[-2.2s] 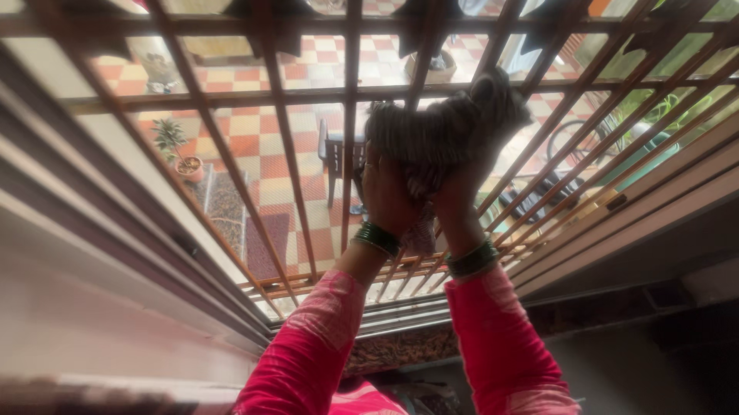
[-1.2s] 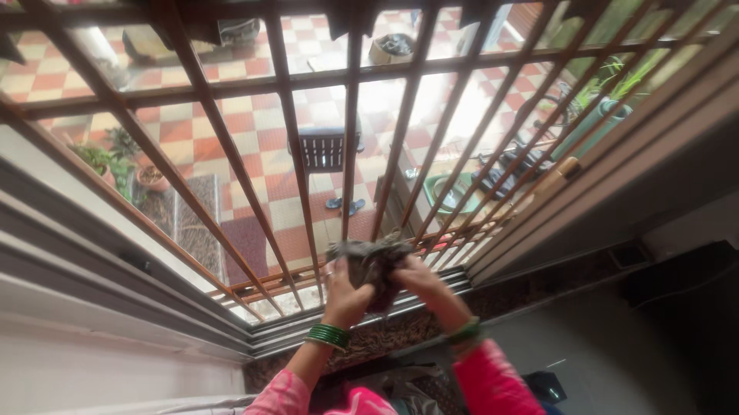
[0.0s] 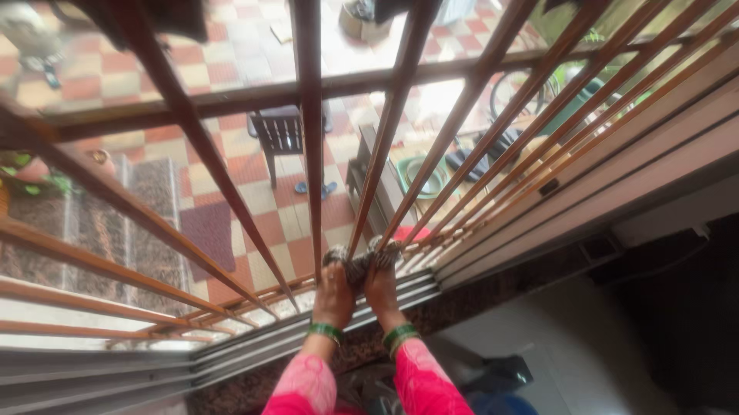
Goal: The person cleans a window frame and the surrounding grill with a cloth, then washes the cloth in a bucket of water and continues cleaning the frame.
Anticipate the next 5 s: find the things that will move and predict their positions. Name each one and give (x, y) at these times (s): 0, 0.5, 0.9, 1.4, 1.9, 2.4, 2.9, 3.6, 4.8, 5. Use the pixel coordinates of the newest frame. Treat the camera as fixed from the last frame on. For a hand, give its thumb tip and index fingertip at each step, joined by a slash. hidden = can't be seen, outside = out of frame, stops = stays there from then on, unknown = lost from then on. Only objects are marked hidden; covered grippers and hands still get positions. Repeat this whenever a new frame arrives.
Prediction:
grey striped cloth: (360, 262) (453, 221) (536, 104) (466, 196) (415, 243) (583, 137) (515, 174) (451, 224) (379, 290) (365, 279)
left hand: (358, 280)/(340, 259) (449, 246)/(416, 206) (516, 135)/(484, 83) (455, 206)/(434, 183) (413, 260)/(395, 235) (563, 169)/(555, 126) (493, 199)/(491, 164) (436, 236)/(441, 218) (354, 313)/(354, 284) (342, 311)/(334, 281)
right hand: (376, 256)/(377, 250) (483, 218)/(486, 208) (553, 91)/(553, 86) (466, 190)/(478, 181) (422, 244)/(420, 250) (608, 146)/(631, 119) (507, 169)/(509, 156) (444, 227)/(444, 221) (374, 304)/(367, 293) (354, 300)/(357, 300)

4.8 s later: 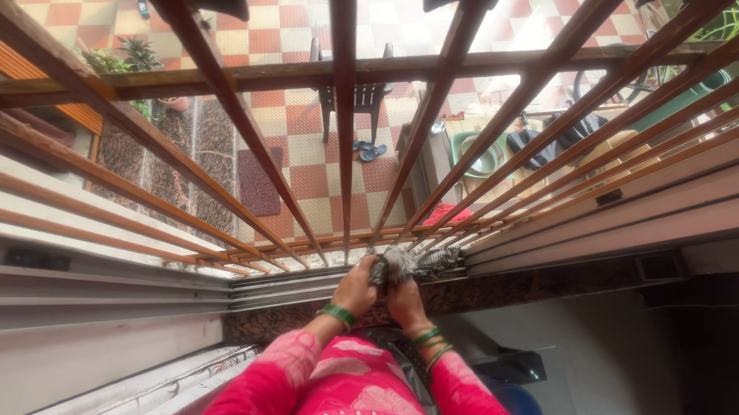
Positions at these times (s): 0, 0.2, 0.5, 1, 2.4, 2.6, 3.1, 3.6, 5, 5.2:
grey striped cloth: (398, 266) (388, 253) (390, 253) (451, 270) (413, 251) (388, 255) (357, 269) (319, 253) (249, 262) (254, 264)
left hand: (370, 283)/(376, 256) (360, 279)/(358, 249) (360, 282)/(360, 254) (422, 289)/(420, 267) (396, 270)/(393, 251) (367, 275)/(364, 256) (330, 291)/(330, 270) (305, 275)/(301, 257) (235, 287)/(219, 262) (239, 287)/(231, 267)
right hand: (391, 278)/(387, 266) (375, 270)/(377, 270) (377, 278)/(383, 274) (469, 259)/(494, 261) (424, 258)/(436, 245) (394, 271)/(406, 251) (362, 284)/(366, 266) (329, 253)/(324, 234) (261, 261)/(251, 235) (266, 261)/(261, 245)

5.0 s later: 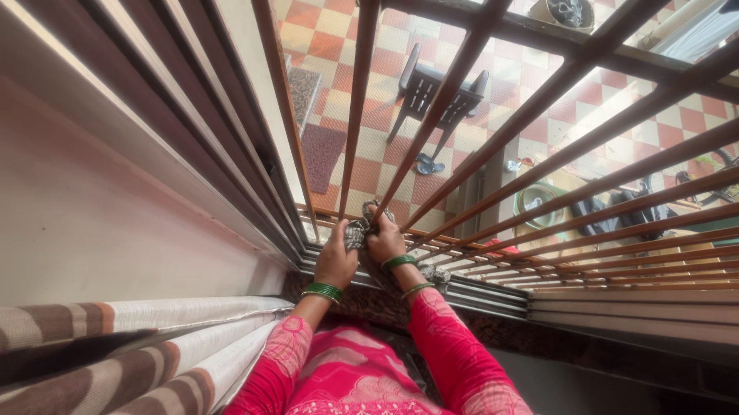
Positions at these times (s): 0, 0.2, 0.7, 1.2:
grey striped cloth: (366, 229) (369, 232) (344, 226) (346, 241)
left hand: (352, 247)/(345, 220) (352, 249)/(350, 228) (329, 236)/(325, 215) (327, 257)/(327, 238)
right hand: (374, 232)/(371, 205) (378, 234)/(376, 218) (343, 240)/(351, 208) (350, 252)/(345, 234)

